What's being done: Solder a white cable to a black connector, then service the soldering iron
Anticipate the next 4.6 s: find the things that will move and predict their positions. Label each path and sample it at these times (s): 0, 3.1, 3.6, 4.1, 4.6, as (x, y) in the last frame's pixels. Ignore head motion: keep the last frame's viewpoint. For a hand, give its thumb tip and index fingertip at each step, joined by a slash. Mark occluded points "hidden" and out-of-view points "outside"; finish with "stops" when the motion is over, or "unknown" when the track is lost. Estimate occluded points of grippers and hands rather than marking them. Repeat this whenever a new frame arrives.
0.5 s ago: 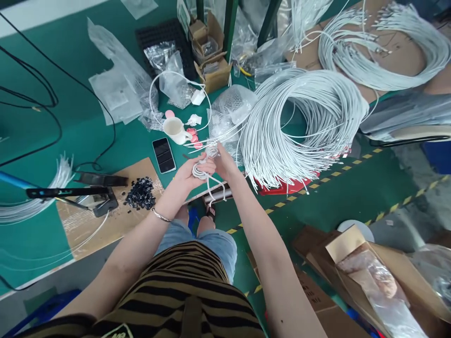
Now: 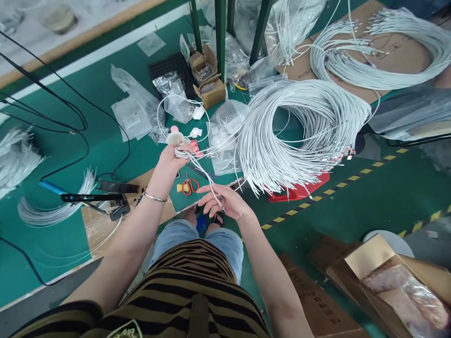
coiled white cable bundle: (187, 153) (108, 136) (106, 149) (129, 174) (143, 175)
left hand: (182, 142)/(181, 141) (96, 125)/(123, 147) (95, 144)/(118, 166) (84, 181)/(127, 198) (131, 173)/(149, 192)
right hand: (210, 184)/(195, 196) (167, 77)/(171, 78) (147, 137)/(159, 129) (131, 196)/(137, 182) (151, 189)/(160, 192)

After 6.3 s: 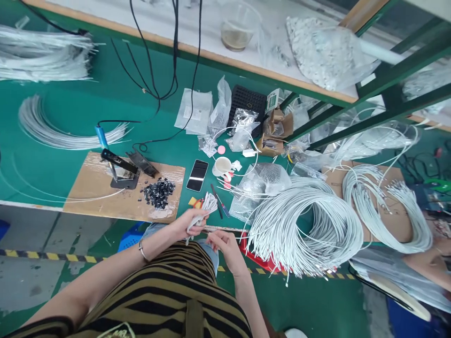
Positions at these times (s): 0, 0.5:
coiled white cable bundle: (204, 210) (216, 253)
left hand: (216, 208)/(206, 221) (208, 260)/(208, 263)

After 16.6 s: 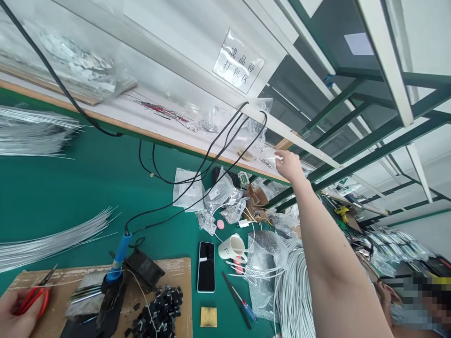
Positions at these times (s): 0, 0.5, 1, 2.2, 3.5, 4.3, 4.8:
red-handled scissors: hidden (31, 294) outside outside outside hidden hidden
yellow sponge: (209, 316) (209, 316) (206, 318) (103, 335) outside (210, 330) (209, 334)
right hand: (273, 158)/(273, 155) (262, 233)/(262, 237) (212, 318)/(221, 316) (110, 336)/(117, 325) outside (227, 320)/(235, 319) (241, 303)/(243, 308)

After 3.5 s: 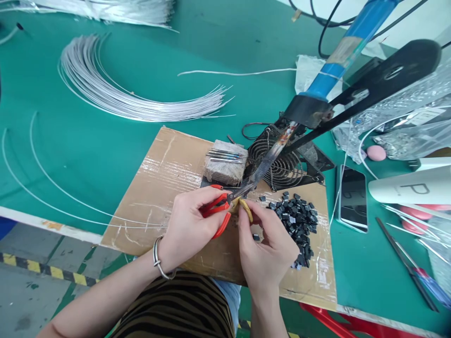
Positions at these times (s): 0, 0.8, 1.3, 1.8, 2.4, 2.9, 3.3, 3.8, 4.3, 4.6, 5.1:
red-handled scissors: (221, 207) hidden hidden (205, 209) (209, 197) (212, 198) (209, 196) (206, 205) (202, 211) (204, 213) (199, 207)
yellow sponge: (245, 208) (383, 275) (384, 279) stops
screwdriver with blue and red handle: (421, 275) (421, 275) outside (393, 260) (298, 217) (301, 213) (307, 207) (306, 209) (298, 221) (271, 209) (271, 214)
right hand: (246, 211)/(242, 204) (402, 279)/(404, 282) (428, 271)/(429, 279) unknown

